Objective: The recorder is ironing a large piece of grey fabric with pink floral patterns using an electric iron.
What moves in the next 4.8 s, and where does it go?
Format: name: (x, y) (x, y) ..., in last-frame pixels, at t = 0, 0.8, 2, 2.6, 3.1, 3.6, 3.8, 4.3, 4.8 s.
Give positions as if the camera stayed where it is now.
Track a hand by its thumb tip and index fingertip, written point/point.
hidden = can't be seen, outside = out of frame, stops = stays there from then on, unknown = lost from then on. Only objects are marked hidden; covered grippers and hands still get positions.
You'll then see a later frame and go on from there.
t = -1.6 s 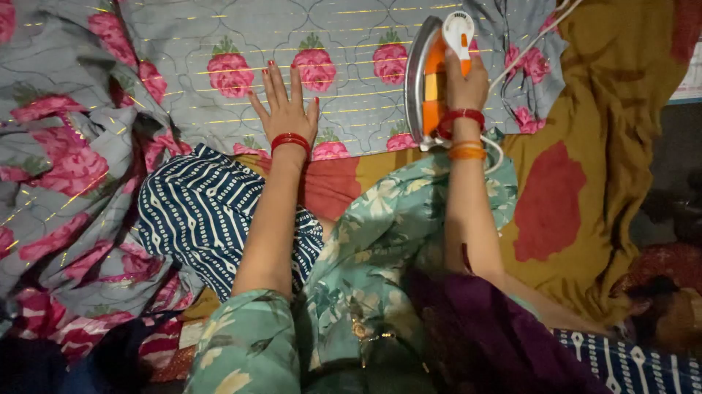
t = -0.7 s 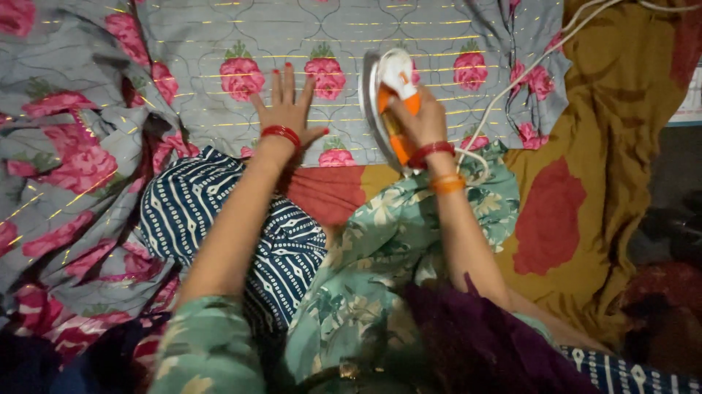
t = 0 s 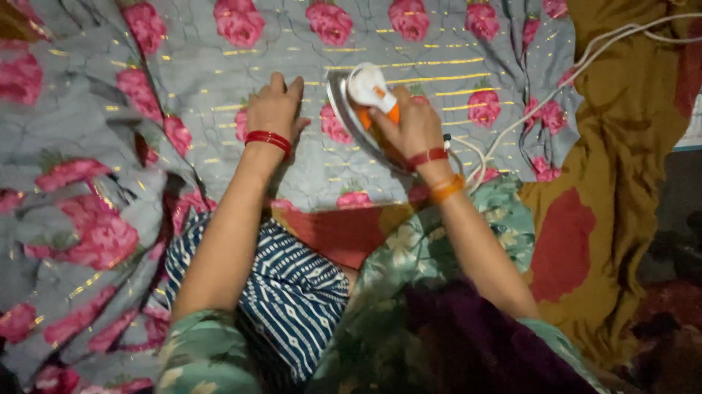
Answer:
orange and white electric iron: (371, 118) (339, 70) (254, 48) (229, 44) (311, 88) (341, 77) (350, 84) (376, 87) (399, 60)
left hand: (305, 125)/(299, 81) (291, 111)/(260, 41) (247, 98)/(202, 51) (209, 96)/(179, 62) (286, 103)/(263, 44) (310, 105)/(287, 42) (313, 103)/(294, 44) (325, 101)/(312, 50) (336, 112)/(329, 61)
right hand: (372, 113)/(393, 95) (334, 61)/(365, 51) (244, 42)/(271, 29) (221, 42)/(248, 19) (308, 78)/(334, 72) (340, 64)/(368, 58) (350, 71)/(378, 72) (377, 76)/(404, 71) (403, 38)/(430, 37)

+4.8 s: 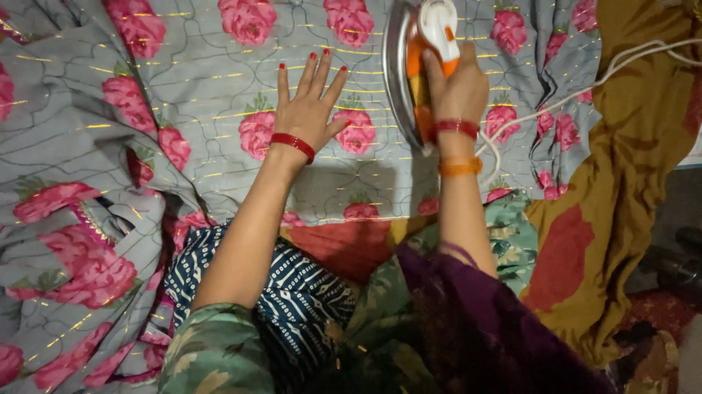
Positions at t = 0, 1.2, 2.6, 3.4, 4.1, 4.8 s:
orange and white electric iron: (421, 74) (481, 61) (473, 69) (427, 108) (390, 152) (373, 178)
left hand: (348, 123)/(344, 69) (345, 124)/(344, 67) (346, 120)/(339, 67) (324, 137)/(307, 100) (324, 154)/(305, 120) (308, 155)/(284, 119)
right hand: (429, 52)/(457, 51) (498, 28)/(524, 27) (489, 36)/(515, 40) (426, 94)/(452, 85) (389, 140)/(415, 126) (375, 160)/(379, 162)

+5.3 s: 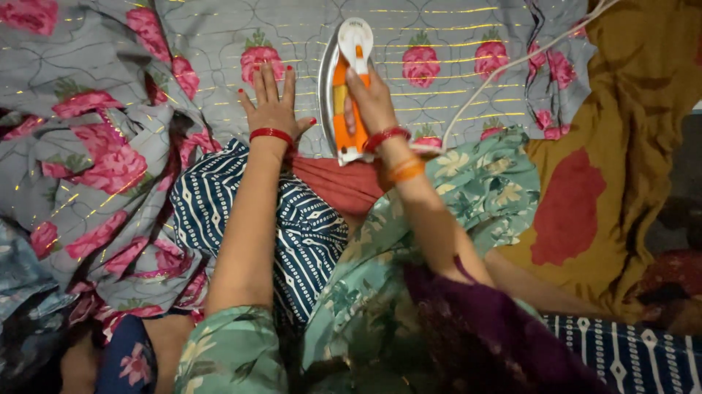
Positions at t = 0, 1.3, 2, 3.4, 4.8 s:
orange and white electric iron: (349, 93) (314, 104) (311, 96) (382, 74) (430, 85)
left hand: (314, 123)/(288, 65) (298, 154)/(261, 79) (291, 136)/(260, 69) (335, 104)/(324, 66) (359, 115)/(348, 79)
right hand: (349, 74)/(346, 73) (305, 91)/(316, 87) (302, 76)/(321, 64) (381, 47)/(396, 45) (434, 64)/(448, 66)

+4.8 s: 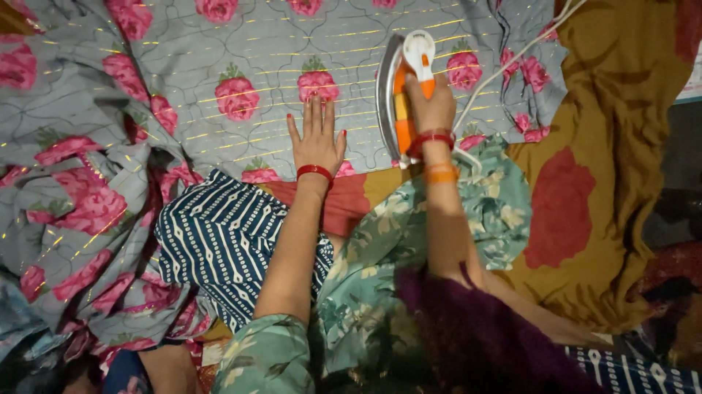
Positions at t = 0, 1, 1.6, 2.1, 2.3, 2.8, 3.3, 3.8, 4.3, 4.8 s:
orange and white electric iron: (408, 98) (450, 84) (437, 105) (420, 99) (415, 98) (395, 113) (384, 91) (363, 92) (350, 107) (334, 116)
left hand: (342, 132)/(328, 99) (342, 133)/(327, 99) (342, 133)/(327, 100) (342, 131)/(327, 98) (343, 133)/(328, 98) (322, 121)/(302, 89) (323, 124)/(303, 93) (323, 123)/(303, 90) (319, 122)/(303, 89) (291, 112)/(251, 66)
right hand: (409, 78)/(425, 79) (459, 57)/(477, 51) (443, 81)/(464, 76) (423, 80)/(438, 76) (415, 77)/(432, 69) (393, 101)/(410, 88) (381, 78)/(403, 66) (357, 74)/(377, 63) (347, 95)/(363, 81) (334, 107)/(349, 88)

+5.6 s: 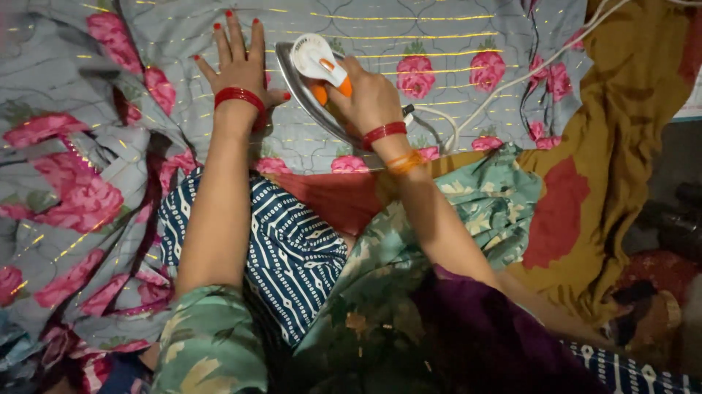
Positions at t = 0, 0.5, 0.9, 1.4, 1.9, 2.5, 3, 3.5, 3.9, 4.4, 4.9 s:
orange and white electric iron: (325, 90) (326, 76) (334, 44) (357, 77) (379, 39) (424, 26) (435, 85) (454, 50) (432, 75) (424, 101) (410, 121)
left hand: (287, 104)/(254, 19) (288, 82)/(258, 11) (289, 60)/(271, 7) (311, 61)/(299, 12) (312, 62)/(297, 12) (314, 63)/(298, 13) (312, 63)/(296, 11) (315, 67)/(298, 12) (322, 86)/(313, 41) (358, 184)/(366, 129) (321, 159)/(332, 136)
right hand: (328, 89)/(344, 68) (329, 71)/(348, 59) (338, 29)/(357, 17) (362, 69)/(382, 62) (384, 21)/(407, 8) outside (444, 72)/(464, 67) (466, 34)/(483, 26) (442, 60)/(459, 52) (429, 93)/(444, 76) (423, 117)/(433, 97)

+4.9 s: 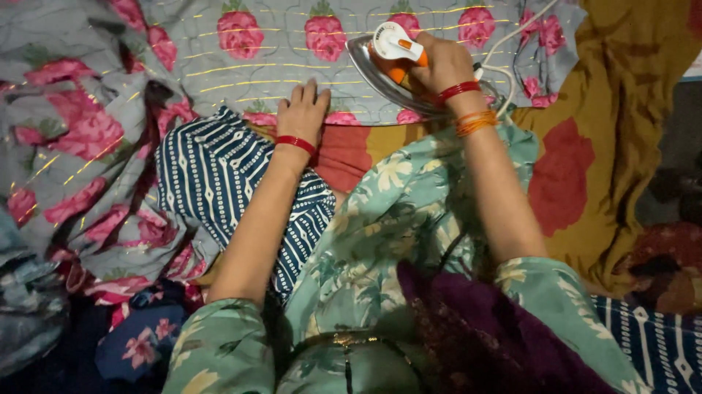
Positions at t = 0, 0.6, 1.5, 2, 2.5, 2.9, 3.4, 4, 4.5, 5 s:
orange and white electric iron: (400, 71) (432, 81) (407, 92) (403, 101) (366, 94) (338, 80) (311, 84) (300, 86) (300, 93) (290, 82)
grey fabric with pink flowers: (239, 44) (240, 49) (243, 42) (244, 57) stops
left hand: (316, 115)/(325, 91) (281, 98)/(284, 88) (236, 61)/(253, 72) (145, 40)/(162, 28) (136, 44)/(148, 27) (128, 45)/(142, 29) (126, 50)/(138, 31) (132, 46)/(143, 26) (175, 45)/(186, 58) (202, 58)/(195, 51)
right hand: (413, 66)/(421, 44) (431, 90)/(447, 67) (396, 111)/(401, 79) (395, 123)/(404, 94) (354, 112)/(365, 81) (321, 88)/(343, 62) (289, 99)/(303, 67) (282, 105)/(297, 71) (285, 103)/(303, 77) (272, 91)/(292, 66)

